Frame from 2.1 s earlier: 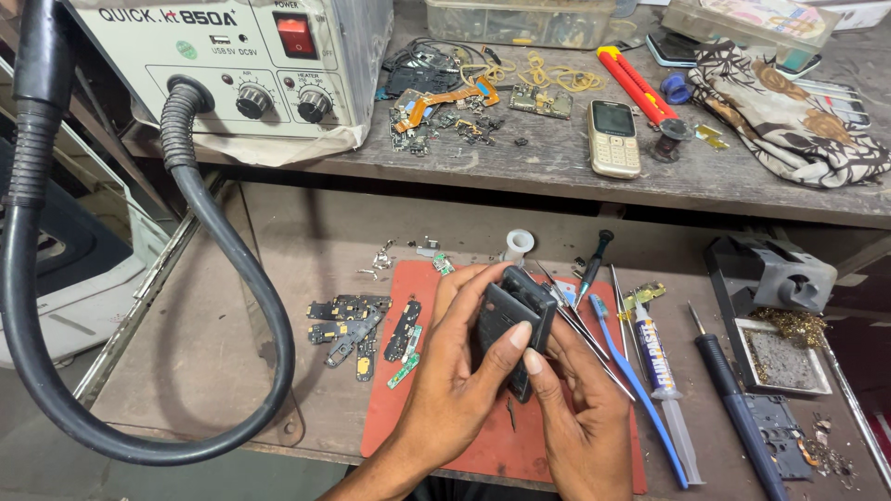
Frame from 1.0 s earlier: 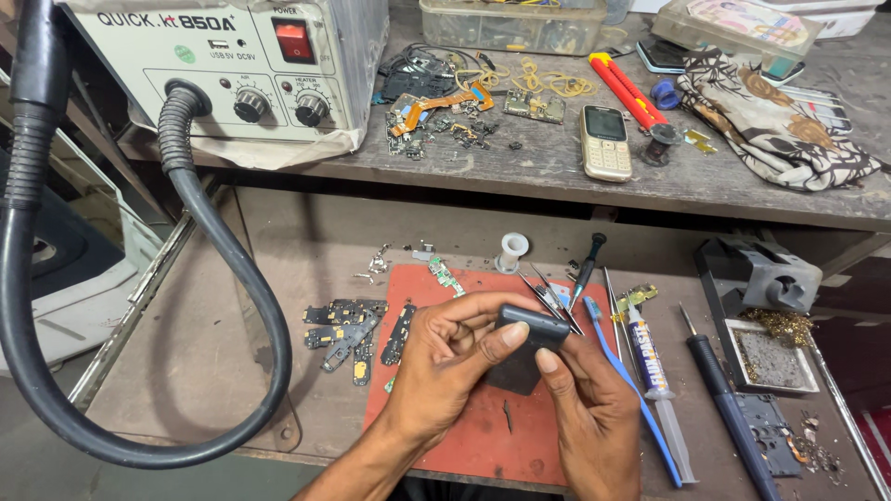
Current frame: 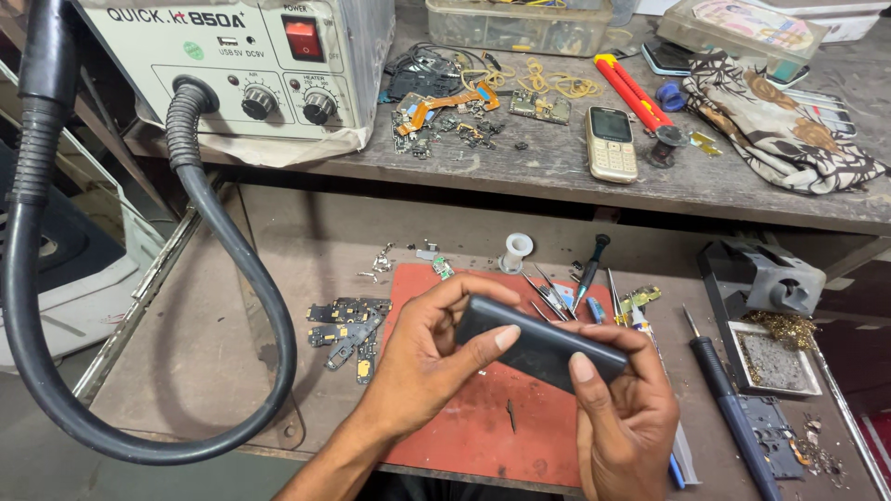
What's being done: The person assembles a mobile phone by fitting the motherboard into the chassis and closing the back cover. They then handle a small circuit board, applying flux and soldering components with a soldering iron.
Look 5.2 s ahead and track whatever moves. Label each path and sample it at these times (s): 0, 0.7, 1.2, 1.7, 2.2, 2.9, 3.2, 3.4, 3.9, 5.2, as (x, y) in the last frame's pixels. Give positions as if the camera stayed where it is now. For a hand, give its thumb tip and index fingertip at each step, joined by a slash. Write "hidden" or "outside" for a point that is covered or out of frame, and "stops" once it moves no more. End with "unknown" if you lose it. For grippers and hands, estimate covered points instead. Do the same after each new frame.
black mobile phone: (540, 348) (543, 363) (560, 358) (570, 367) (596, 360) (595, 364) (590, 348) (584, 312) (581, 231) (643, 127)
left hand: (512, 337)/(514, 303) (524, 343)/(515, 325) (540, 376)/(543, 335) (559, 382)/(559, 356) (535, 378)/(546, 342) (506, 335)/(521, 316) (510, 350)/(535, 331) (531, 352)/(526, 314) (573, 291)/(540, 239) (650, 191)/(620, 116)
right hand: (579, 365)/(593, 335) (589, 369)/(589, 315) (610, 380)/(608, 356) (626, 371)/(618, 355) (665, 360)/(686, 344) (659, 372)/(683, 347) (647, 360)/(680, 317) (623, 362)/(666, 299) (557, 345)/(598, 264) (581, 288)/(656, 212)

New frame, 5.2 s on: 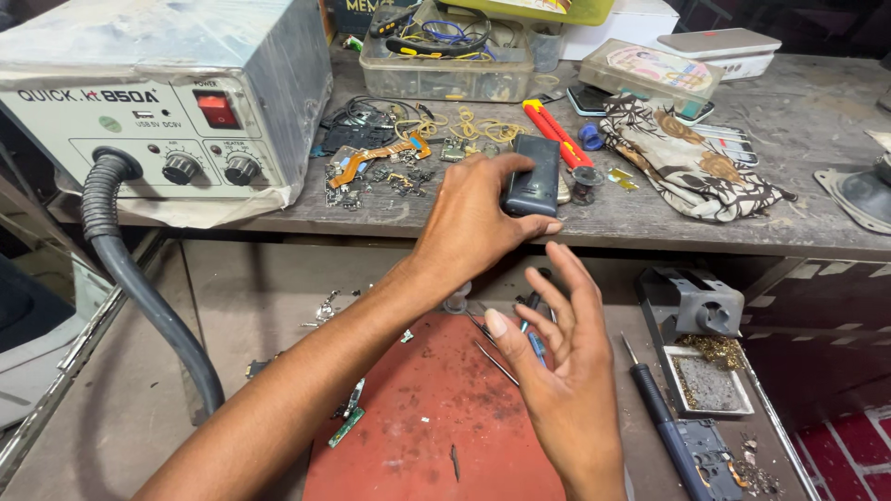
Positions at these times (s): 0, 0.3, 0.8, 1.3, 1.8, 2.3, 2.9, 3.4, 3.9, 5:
black mobile phone: (533, 175) (538, 165) (523, 139) (522, 116) (508, 127) stops
left hand: (556, 228)/(525, 163) (567, 215)/(529, 160) (544, 184)/(528, 140) (546, 169)/(547, 135) (554, 175)/(571, 154) (544, 174)/(555, 145) (508, 212)/(504, 205) (470, 319)/(452, 329) (434, 387)/(443, 367) (403, 386)/(391, 374)
right hand: (492, 322)/(556, 248) (497, 339)/(543, 279) (500, 365)/(527, 308) (501, 365)/(526, 312) (481, 368)/(505, 317) (482, 368)/(501, 320) (476, 377)/(492, 328) (448, 415)/(480, 333) (430, 440)/(461, 340) (403, 448)/(435, 345)

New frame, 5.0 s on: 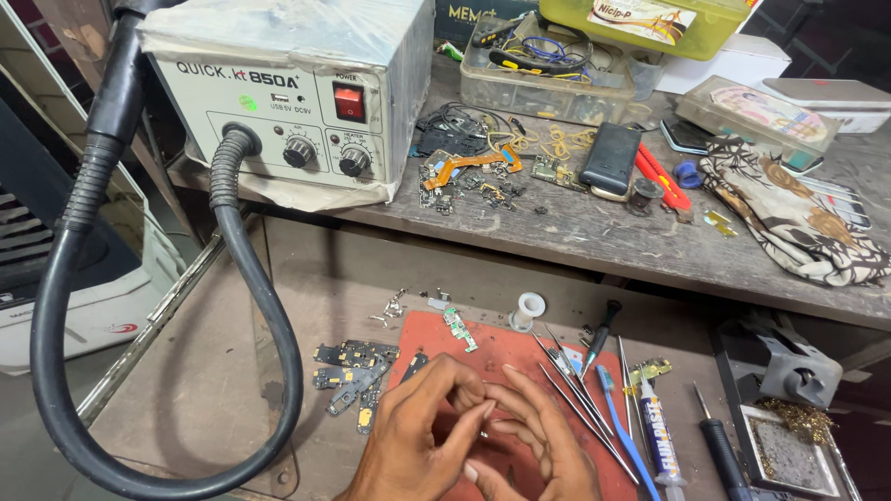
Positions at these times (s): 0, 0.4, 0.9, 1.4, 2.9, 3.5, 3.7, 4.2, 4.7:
small black circuit board: hidden hidden hidden hidden (499, 179) (562, 347) (564, 368) (564, 385) (565, 389)
left hand: (483, 406)/(474, 392) (487, 427)/(497, 404) (463, 352)/(460, 301) (445, 245)/(445, 177) (466, 184)/(465, 170) (509, 372)/(519, 364) (507, 394)/(518, 387) (524, 417)/(518, 352) (521, 415)/(508, 341)
right hand: (469, 467)/(509, 366) (473, 471)/(499, 371) (466, 455)/(502, 356) (456, 444)/(494, 346) (474, 436)/(510, 343) (576, 377)/(607, 320) (579, 385)/(603, 339) (579, 405)/(612, 363) (575, 413)/(615, 364)

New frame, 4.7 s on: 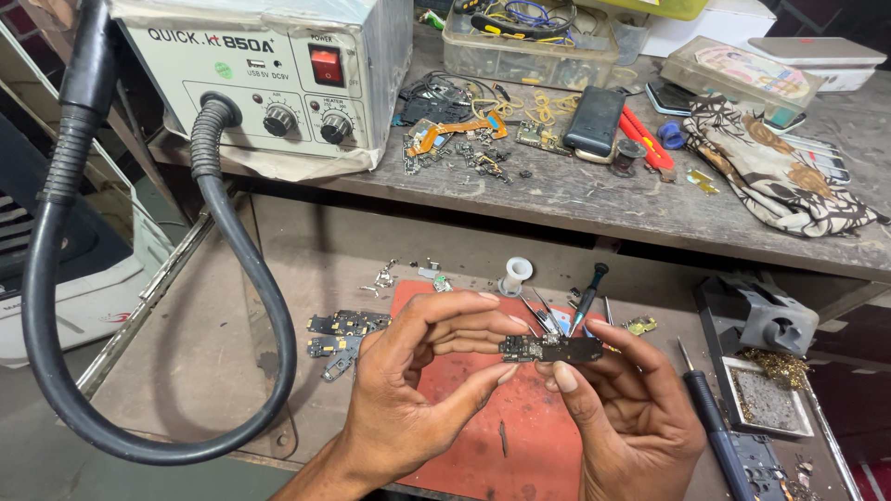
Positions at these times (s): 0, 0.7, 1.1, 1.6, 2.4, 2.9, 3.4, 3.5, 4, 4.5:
small black circuit board: (551, 349) (551, 350) (552, 352) (548, 354) (537, 352) (537, 350) (528, 348) (528, 349) (525, 351) (522, 357)
left hand: (506, 371)/(491, 299) (508, 370)/(489, 296) (502, 370)/(498, 307) (497, 367)/(497, 311) (486, 342)/(495, 325) (490, 363)/(498, 345) (486, 367)/(491, 329) (485, 372)/(491, 332) (479, 364)/(480, 328) (478, 367)/(481, 335)
right hand: (561, 371)/(600, 324) (564, 369)/(599, 328) (563, 372)/(597, 331) (561, 376)/(595, 338) (592, 363)/(584, 348) (583, 362)/(582, 337) (572, 359)/(583, 330) (572, 359)/(583, 332) (563, 369)/(576, 343) (561, 375)/(571, 351)

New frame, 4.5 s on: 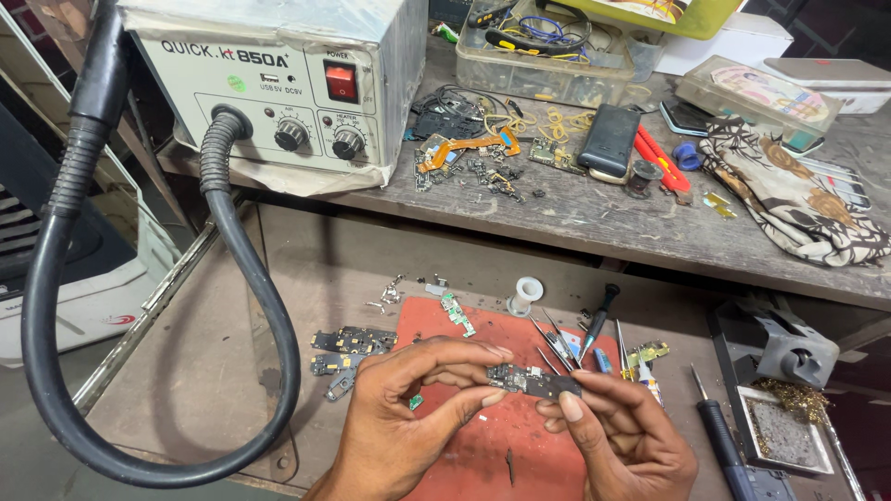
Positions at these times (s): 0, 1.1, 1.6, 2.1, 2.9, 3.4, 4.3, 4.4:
small black circuit board: (535, 383) (531, 394) (528, 391) (524, 391) (527, 391) (525, 389) (516, 400) (503, 412)
left hand: (490, 395)/(495, 361) (488, 402)/(477, 343) (469, 390)/(474, 350) (471, 403)/(480, 361) (416, 480)/(420, 449) (434, 424)/(443, 405) (534, 209)/(547, 169) (527, 216)/(545, 165)
right hand: (573, 401)/(583, 375) (569, 421)/(578, 398) (563, 414)/(579, 393) (559, 411)/(570, 391) (560, 414)/(574, 391) (558, 414)/(569, 389) (548, 421)/(560, 391) (540, 426)/(546, 396)

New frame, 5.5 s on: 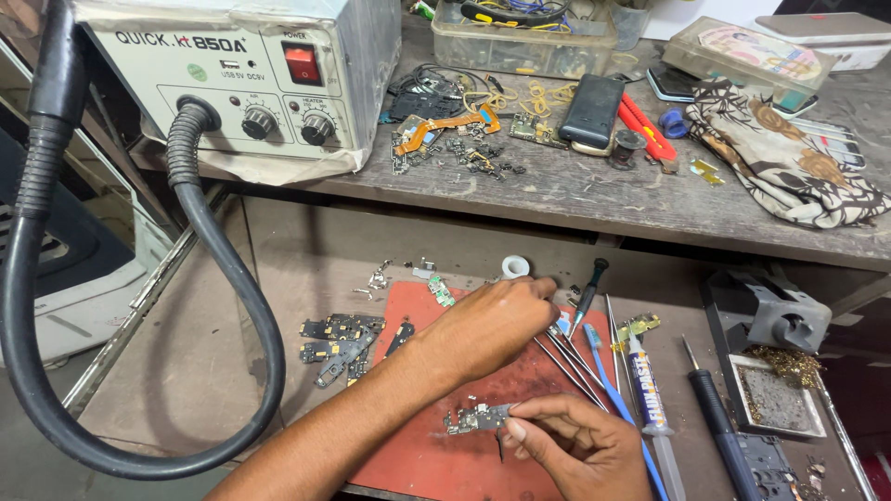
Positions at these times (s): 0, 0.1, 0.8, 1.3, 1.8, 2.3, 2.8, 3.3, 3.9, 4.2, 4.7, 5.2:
left hand: (515, 327)/(531, 323) (514, 329)/(528, 324) (584, 296)/(604, 267) (567, 295)/(568, 293) (532, 335)/(546, 327) (555, 319)/(555, 316) (563, 313)/(569, 298) (572, 319)/(576, 302) (548, 322)/(552, 312) (543, 325)/(549, 326) (477, 204)/(479, 179) (423, 146)/(454, 95)

